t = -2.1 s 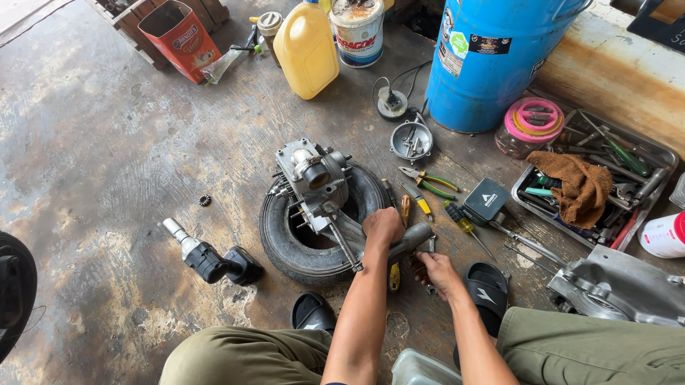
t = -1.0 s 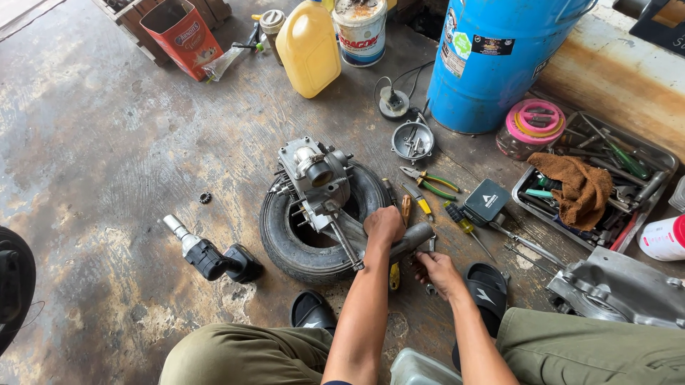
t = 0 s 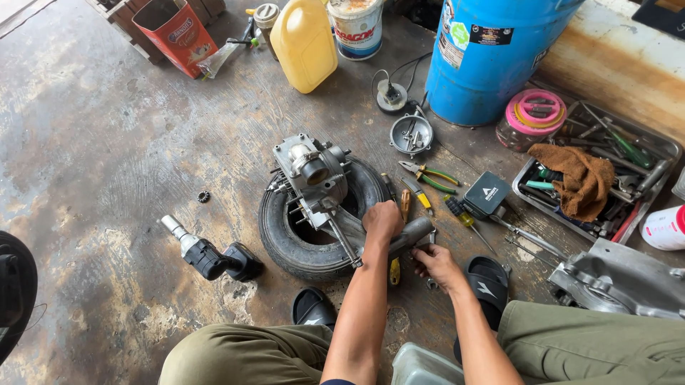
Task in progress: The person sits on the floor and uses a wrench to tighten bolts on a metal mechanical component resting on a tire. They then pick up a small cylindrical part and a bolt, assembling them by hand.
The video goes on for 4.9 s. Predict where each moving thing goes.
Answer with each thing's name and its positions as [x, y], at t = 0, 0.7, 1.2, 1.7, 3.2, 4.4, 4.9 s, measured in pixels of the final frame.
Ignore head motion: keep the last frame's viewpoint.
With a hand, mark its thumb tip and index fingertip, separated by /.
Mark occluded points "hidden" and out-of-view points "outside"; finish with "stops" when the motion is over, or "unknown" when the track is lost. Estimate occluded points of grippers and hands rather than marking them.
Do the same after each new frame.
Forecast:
left hand: [391, 215]/[393, 222] [403, 216]/[404, 214] [403, 217]/[404, 215] [405, 214]/[409, 212] [454, 209]/[458, 190] [451, 202]/[458, 184] [446, 206]/[451, 192]
right hand: [413, 252]/[415, 255] [413, 251]/[416, 247] [414, 252]/[416, 252] [421, 266]/[428, 269] [498, 227]/[498, 220] [485, 228]/[488, 220] [482, 227]/[485, 221]

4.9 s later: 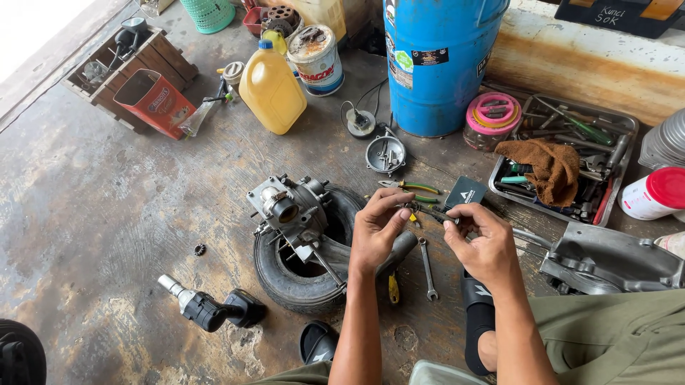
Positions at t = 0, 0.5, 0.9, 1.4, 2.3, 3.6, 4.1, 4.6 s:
long dark metal bolt: [436, 214] [422, 213] [419, 212] [411, 216] [386, 218] stops
small metal nut: [413, 204] [407, 201] hidden hidden hidden [386, 213] [381, 210] hidden
left hand: [410, 212]/[413, 199] [407, 204]/[408, 193] [411, 201]/[411, 192] [407, 198]/[407, 187] [378, 202]/[377, 188] [388, 216]/[389, 202] [376, 209]/[379, 201] [383, 211]/[385, 203]
right hand: [447, 225]/[448, 219] [432, 230]/[430, 219] [417, 228]/[421, 224] [408, 232]/[417, 224] [375, 231]/[381, 224] [389, 233]/[393, 226] [392, 231]/[391, 227] [388, 226]/[388, 210]

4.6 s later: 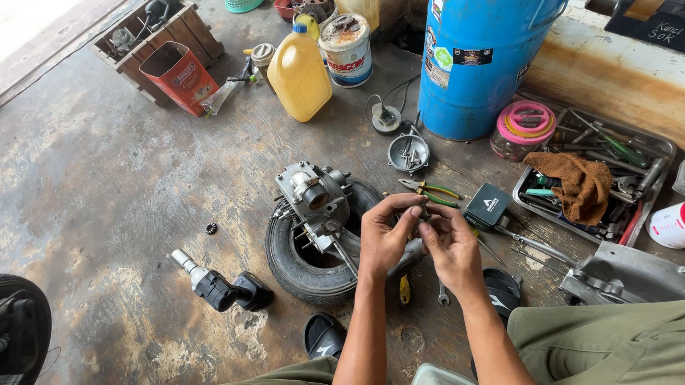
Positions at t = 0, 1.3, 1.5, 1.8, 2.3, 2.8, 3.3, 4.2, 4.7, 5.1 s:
long dark metal bolt: [426, 216] [428, 215] [433, 214] [437, 213] [435, 215] [438, 215] [440, 216] [442, 214] [470, 190] [488, 208]
small metal nut: hidden hidden hidden hidden hidden hidden hidden hidden [451, 195] [474, 209]
left hand: [420, 209]/[422, 201] [420, 209]/[422, 197] [428, 213]/[428, 201] [430, 213]/[430, 202] [432, 212]/[434, 204] [438, 216]/[430, 198] [432, 212]/[425, 200] [434, 206]/[432, 196] [448, 201]/[447, 190] [469, 216]/[474, 202]
right hand: [423, 224]/[424, 208] [424, 227]/[428, 213] [428, 223]/[432, 206] [433, 222]/[434, 210] [438, 219]/[434, 206] [441, 227]/[437, 209] [443, 222]/[443, 215] [443, 223]/[445, 216] [474, 196]/[475, 187] [502, 212]/[498, 205]

